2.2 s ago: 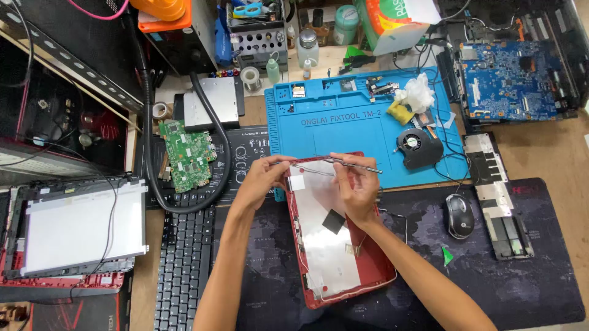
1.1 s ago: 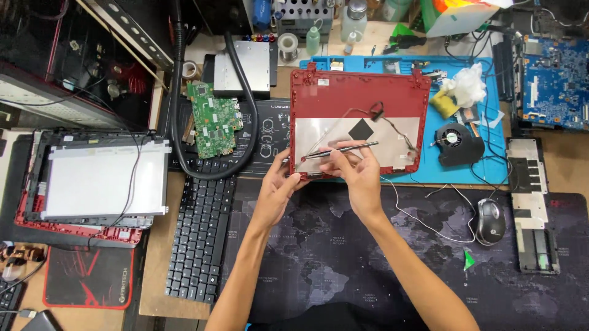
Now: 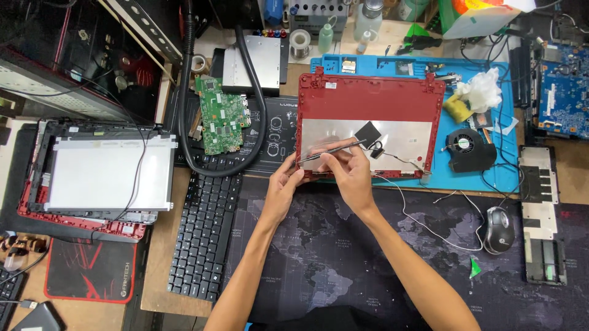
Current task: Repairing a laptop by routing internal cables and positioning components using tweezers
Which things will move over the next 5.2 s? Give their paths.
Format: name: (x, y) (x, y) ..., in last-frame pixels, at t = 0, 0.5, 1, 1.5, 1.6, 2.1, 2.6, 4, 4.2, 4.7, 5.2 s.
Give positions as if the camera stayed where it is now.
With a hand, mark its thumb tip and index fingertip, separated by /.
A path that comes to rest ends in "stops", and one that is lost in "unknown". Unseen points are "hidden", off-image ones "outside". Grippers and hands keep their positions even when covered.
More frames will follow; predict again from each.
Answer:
red laptop screen back cover with attached wires: (368, 125) (360, 133) (389, 124) (394, 122) (395, 122) (393, 121) (396, 122) (360, 199) (360, 202) (364, 204) (365, 203)
metal tweezers: (332, 151) (336, 152) (360, 140) (361, 138) (361, 138) (357, 140) (360, 140) (381, 164) (382, 174) stops
left hand: (304, 170)/(303, 149) (301, 166)/(303, 151) (319, 154)/(320, 143) (321, 150)/(324, 125) (321, 150)/(324, 124) (322, 150)/(325, 126) (322, 148)/(324, 128) (310, 162)/(331, 140) (311, 163)/(333, 142) (313, 165)/(337, 146) (323, 159)/(338, 148)
right hand: (323, 154)/(326, 147) (324, 156)/(329, 150) (350, 141)/(355, 135) (352, 140)/(356, 133) (351, 139)/(357, 133) (345, 140)/(349, 135) (349, 140)/(354, 137) (363, 166)/(370, 159) (359, 171)/(367, 165) (366, 165)/(372, 164) (362, 166)/(371, 165)

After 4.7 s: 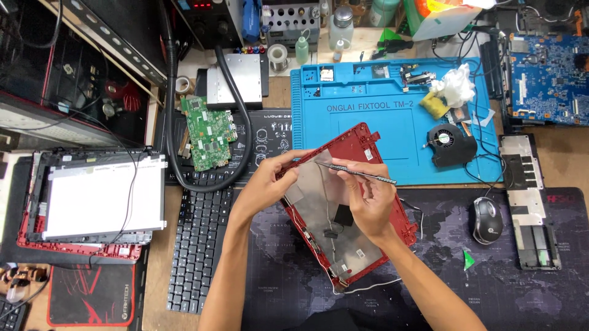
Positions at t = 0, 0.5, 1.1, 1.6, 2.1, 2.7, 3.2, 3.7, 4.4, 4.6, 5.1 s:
red laptop screen back cover with attached wires: (346, 206) (347, 205) (310, 123) (289, 104) (300, 111) (332, 198) (345, 220) stops
metal tweezers: (359, 174) (355, 174) (373, 165) (381, 171) (364, 164) (425, 126) (395, 140) (388, 155) (363, 172) stops
left hand: (295, 173)/(315, 152) (302, 166)/(316, 154) (242, 118)/(250, 103) (213, 116)/(215, 99) (223, 114)/(224, 97) (284, 154)/(296, 143) (305, 165)/(317, 156) (306, 162)/(318, 157) (311, 161)/(323, 151) (310, 161)/(324, 150) (318, 159)/(323, 160)
right hand: (342, 168)/(348, 167) (337, 169)/(345, 168) (371, 172)/(358, 173) (356, 181)/(372, 164) (358, 173)/(361, 168) (413, 120)/(415, 120) (397, 148)/(388, 131) (378, 157)/(386, 150) (343, 168)/(351, 165) (344, 166)/(350, 165) (342, 169)/(350, 170)

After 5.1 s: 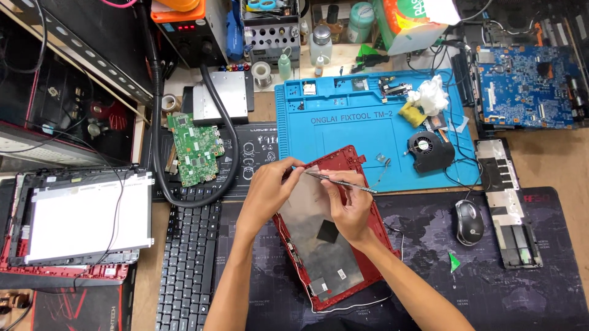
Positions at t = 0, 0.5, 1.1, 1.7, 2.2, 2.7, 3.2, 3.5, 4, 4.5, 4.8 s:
left hand: (301, 170)/(307, 171) (280, 172)/(305, 164) (294, 173)/(302, 169) (301, 171)/(306, 166) (304, 176)/(307, 174) (303, 169)/(310, 170) (304, 170)/(305, 171) (304, 167)/(307, 168) (300, 171)/(304, 169) stops

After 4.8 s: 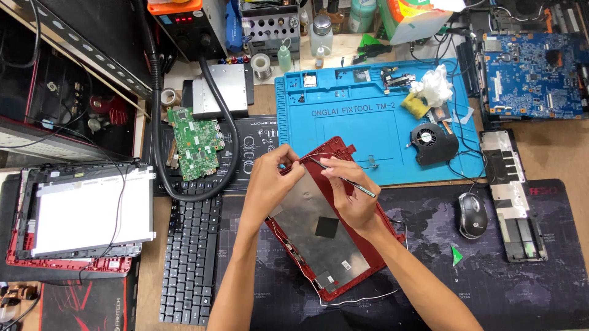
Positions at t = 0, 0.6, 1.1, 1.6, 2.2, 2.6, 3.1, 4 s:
red laptop screen back cover with attached wires: (332, 222) (330, 225) (330, 227) (330, 229) (329, 230) (329, 231) stops
metal tweezers: (343, 177) (357, 181) (355, 179) (354, 173) (361, 170) (372, 168) (366, 171) (357, 176)
left hand: (299, 164)/(301, 165) (303, 163)/(306, 163) (303, 164)/(305, 165) (307, 161)/(313, 161) (308, 163)/(312, 165) (309, 163)/(313, 167) (310, 161)/(316, 160) (310, 163)/(317, 159)
right hand: (323, 169)/(325, 172) (336, 171)/(342, 174) (331, 169)/(337, 172) (333, 163)/(335, 168) (339, 164)/(344, 167) (348, 162)/(356, 163) (344, 164)/(352, 167) (335, 167)/(339, 172)

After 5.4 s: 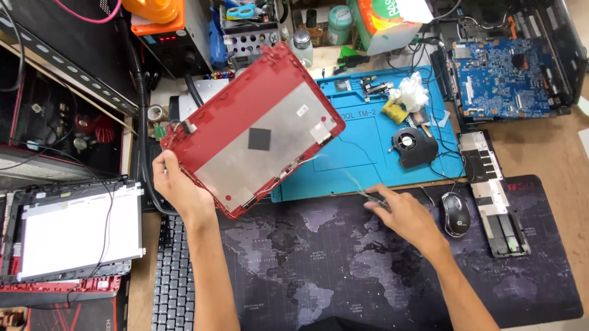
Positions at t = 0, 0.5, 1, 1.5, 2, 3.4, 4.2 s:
red laptop screen back cover with attached wires: (253, 131) (253, 135) (256, 142) (318, 185) (331, 194) stops
metal tweezers: (375, 199) (392, 183) (405, 160) (392, 134) (393, 136) (339, 148) (306, 164)
left hand: (169, 151)/(176, 150) (160, 156)/(169, 158) (155, 165)/(163, 166) (247, 167)/(251, 169) (260, 178)/(261, 173) (265, 175)/(264, 174) (272, 186)/(264, 180)
right hand: (372, 210)/(367, 195) (371, 184)/(397, 148) (390, 155)/(385, 144) (389, 143)/(369, 135) (399, 148)/(398, 117) (330, 157)/(329, 145) (296, 166)/(299, 161)

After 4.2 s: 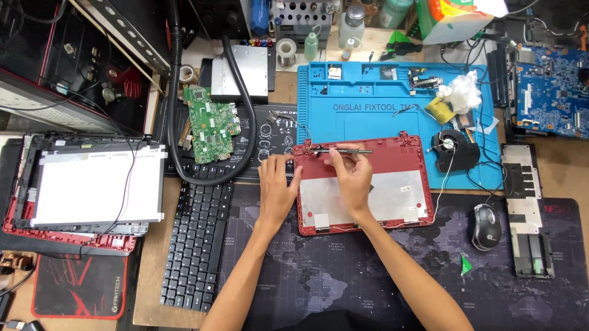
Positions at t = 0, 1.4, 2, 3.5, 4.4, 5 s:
metal tweezers: (342, 152) (339, 149) (340, 153) (338, 154) (348, 153) (328, 138)
left hand: (301, 169)/(293, 161) (300, 166)/(297, 157) (299, 166)/(299, 155) (298, 168)/(304, 158) stops
right hand: (332, 153)/(335, 148) (331, 151)/(332, 148) (329, 151)/(330, 149) (329, 153)/(330, 151) (338, 152)/(338, 150) (328, 144)/(323, 141)

